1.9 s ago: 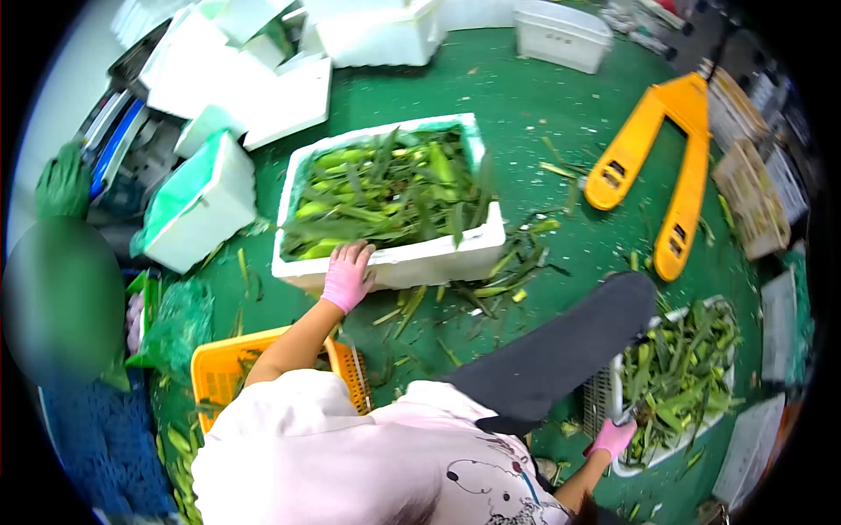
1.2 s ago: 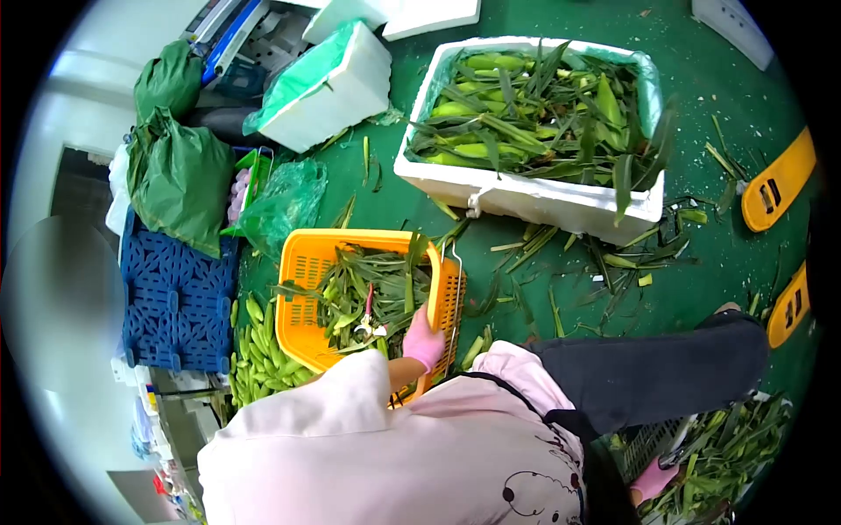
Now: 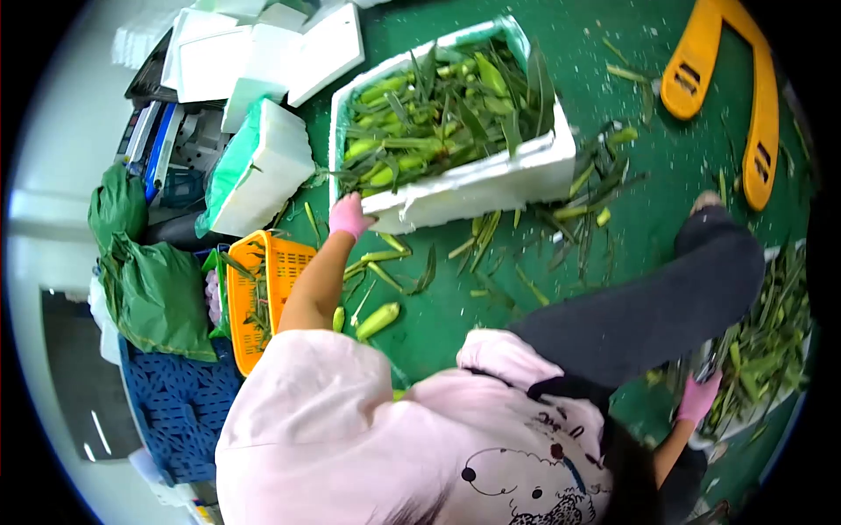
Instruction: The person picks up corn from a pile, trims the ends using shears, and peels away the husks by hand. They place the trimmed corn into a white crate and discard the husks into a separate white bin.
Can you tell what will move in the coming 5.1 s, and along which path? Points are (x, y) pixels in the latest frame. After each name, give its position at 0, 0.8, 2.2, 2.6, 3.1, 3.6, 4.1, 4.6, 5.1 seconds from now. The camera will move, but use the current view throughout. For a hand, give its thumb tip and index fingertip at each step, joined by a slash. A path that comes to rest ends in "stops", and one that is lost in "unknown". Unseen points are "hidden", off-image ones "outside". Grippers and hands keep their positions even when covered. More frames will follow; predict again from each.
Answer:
white foam box of corn: (449, 131) (460, 177) (646, 207) stops
red-handled pruning shears: (704, 360) (692, 353) (678, 455) (690, 432) (679, 443) (692, 463) (686, 449) (663, 448) (681, 429)
ear of corn: hidden hidden (683, 433) (698, 374) (691, 397) (708, 387) (690, 394) (737, 359) (720, 378)
left hand: (375, 220)/(358, 203) (501, 308)/(493, 291) (743, 317)/(751, 295) (723, 363)/(708, 363) (714, 394)/(676, 407) (725, 375)/(701, 390) (683, 410)/(692, 384) (758, 337)/(752, 319) (734, 346)/(729, 351)
right hand: (695, 371)/(716, 365) (680, 373)/(705, 359) (684, 440)/(685, 430) (677, 433)/(698, 422) (672, 443)/(680, 430) (689, 461)/(695, 443) (680, 456)/(687, 429) (652, 450)/(668, 430) (676, 419)/(695, 425)

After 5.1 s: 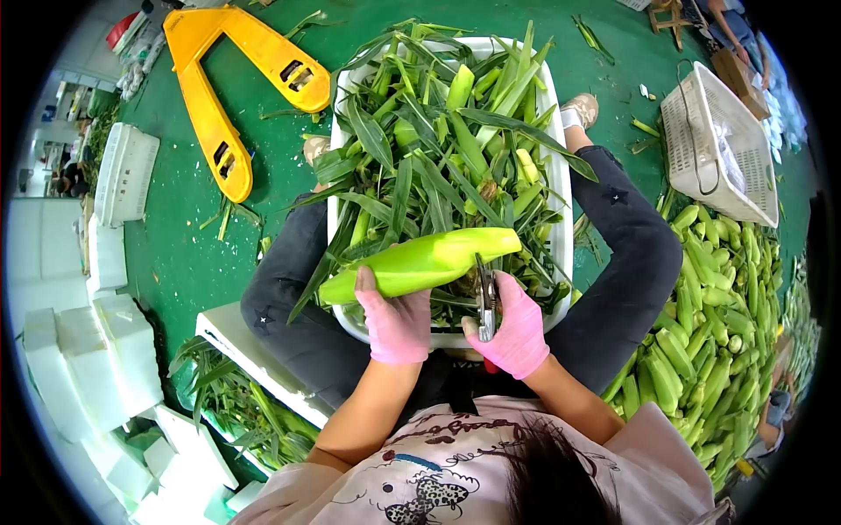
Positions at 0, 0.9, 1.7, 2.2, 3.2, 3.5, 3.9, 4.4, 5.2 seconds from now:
red-handled pruning shears: (486, 304) (485, 310) (521, 336) (589, 341) (443, 359) (437, 347) (403, 287) (447, 262) (497, 315)
ear of corn: (414, 265) (384, 292) (408, 314) (559, 345) hidden hidden hidden hidden hidden
ear of corn: hidden hidden hidden hidden hidden hidden (290, 437) (333, 352) (387, 307)
left hand: (358, 272)/(386, 249) (345, 269)/(362, 259) (432, 344)/(412, 291) (402, 197)/(406, 185) (305, 443)/(291, 423) (314, 429)/(298, 422) (273, 428)/(271, 418) (294, 331)/(334, 306) (406, 349)/(362, 297)
right hand: (467, 319)/(491, 274) (459, 344)/(471, 304) (508, 361)/(497, 350) (584, 379)/(553, 340) (456, 387)/(435, 361) (449, 383)/(429, 357) (439, 326)/(393, 329) (464, 310)/(411, 287) (474, 340)/(463, 282)

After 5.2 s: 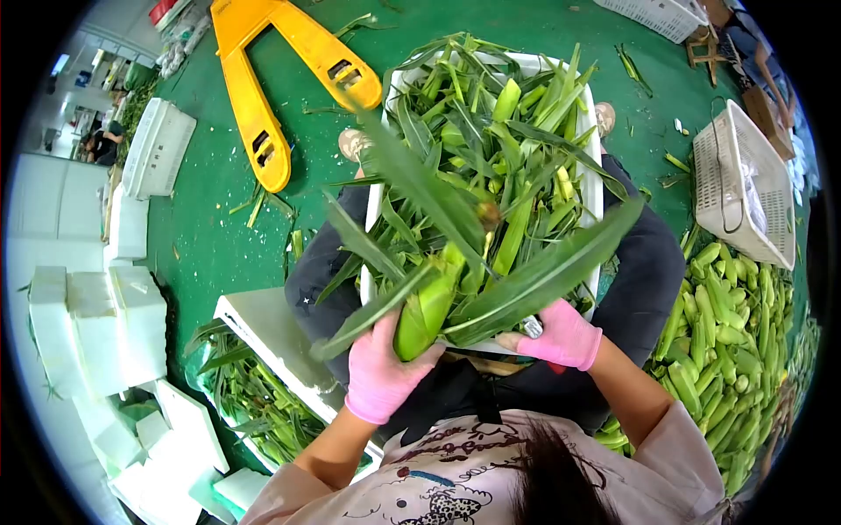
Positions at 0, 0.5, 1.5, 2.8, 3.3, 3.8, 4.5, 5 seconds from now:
red-handled pruning shears: (531, 325) (503, 343) (483, 302) (520, 351) (554, 322) (496, 325) (503, 305) (501, 362)
ear of corn: (426, 307) (425, 335) (426, 317) (439, 360) (421, 329) (436, 329) (423, 266) (422, 296)
left hand: (439, 351)/(402, 294) (409, 303)/(407, 285) (440, 333)/(414, 280) (412, 380)/(468, 351) (387, 320)/(441, 289) (431, 329)/(449, 292) (358, 273)/(377, 248) (381, 256)/(418, 255)
right hand: (506, 348)/(501, 291) (486, 377)/(494, 328) (464, 331)/(478, 288) (509, 399)/(492, 371) (532, 358)/(519, 320) (472, 355)/(475, 325) (476, 327)/(501, 273) (492, 395)/(483, 369)

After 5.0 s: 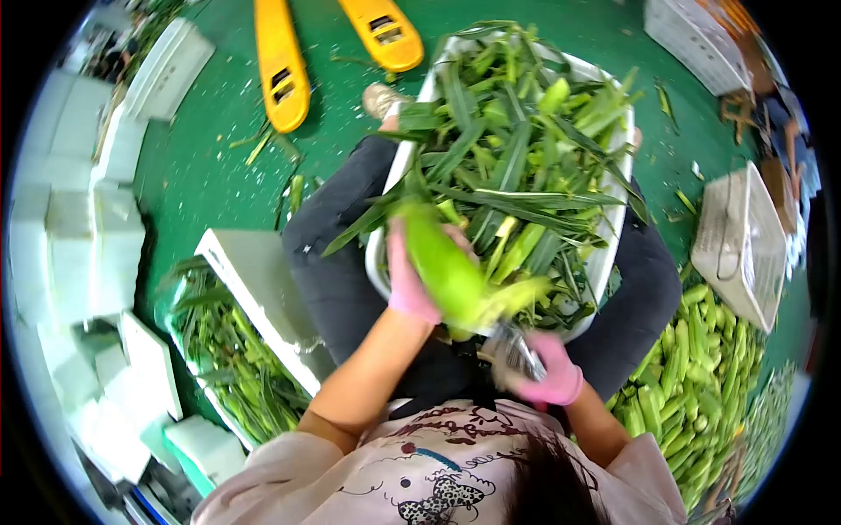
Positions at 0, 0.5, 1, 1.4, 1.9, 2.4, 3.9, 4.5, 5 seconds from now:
red-handled pruning shears: (515, 349) (582, 272) (535, 344) (571, 376) (661, 398) (718, 431) (507, 309) (523, 303) (545, 302)
ear of corn: (445, 266) (396, 301) (516, 293) (547, 317) (670, 372) hidden hidden hidden hidden
ear of corn: hidden hidden hidden hidden hidden hidden (266, 392) (425, 272) (465, 306)
left hand: (410, 215)/(450, 223) (366, 240)/(442, 253) (512, 257)/(530, 258) (571, 298)/(551, 288) (622, 261)/(621, 258) (543, 205)/(551, 165) (269, 384)/(258, 385) (443, 275)/(432, 222) (469, 273)/(500, 309)
right hand: (501, 382)/(495, 353) (585, 277)/(562, 258) (517, 370)/(504, 352) (560, 402)/(538, 386) (671, 385)/(660, 367) (726, 431)/(728, 416) (518, 312)/(494, 295) (502, 351)/(509, 269) (536, 337)/(520, 319)

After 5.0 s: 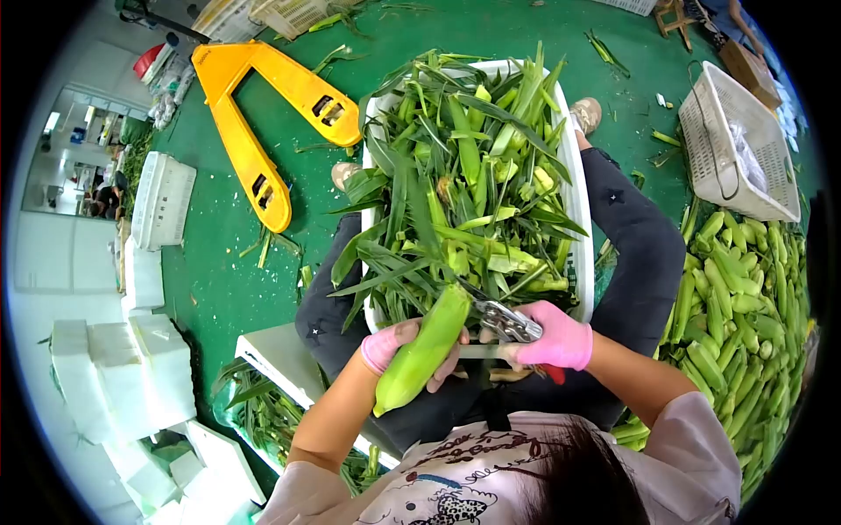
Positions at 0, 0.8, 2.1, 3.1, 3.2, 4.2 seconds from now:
red-handled pruning shears: (506, 322) (534, 309) (504, 351) hidden hidden (527, 355)
ear of corn: (423, 350) (388, 323) (381, 359) hidden hidden hidden
ear of corn: hidden hidden hidden (311, 457) (309, 457) (455, 298)
left hand: (408, 326)/(466, 341) (345, 287)/(398, 264) (334, 333)/(394, 308) (317, 459)/(305, 461) (320, 452)/(304, 461) (478, 283)/(460, 251)
right hand: (502, 357)/(490, 344) (526, 339)/(506, 320) (496, 354)/(491, 347) (488, 366)/(483, 344) (483, 374)/(478, 349) (501, 404)/(513, 330)

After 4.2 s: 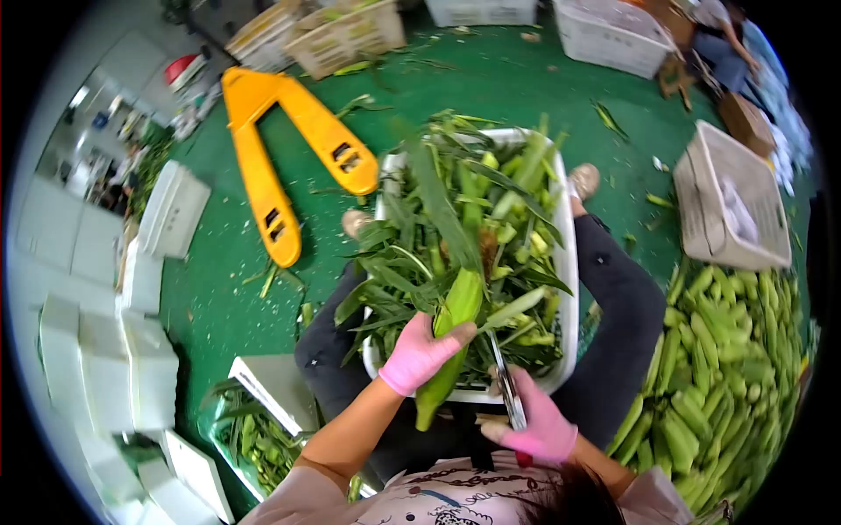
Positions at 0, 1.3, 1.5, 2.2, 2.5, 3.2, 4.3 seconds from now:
red-handled pruning shears: (510, 394) (477, 370) (523, 346) (477, 376) (470, 353) (489, 325) (575, 378)
ear of corn: (449, 341) (432, 372) (406, 355) (421, 327) (409, 319) (420, 364) (548, 376)
left hand: (471, 329)/(458, 301) (443, 372)/(434, 332) (405, 336)/(408, 314) (347, 324)/(368, 310) (348, 325)/(367, 309) (378, 326)/(412, 329) (492, 276)/(504, 293)
right hand: (484, 434)/(498, 372) (459, 398)/(464, 372) (499, 377)/(492, 358) (449, 398)/(474, 350) (457, 365)/(468, 339) (467, 352)/(466, 326) (565, 382)/(541, 356)

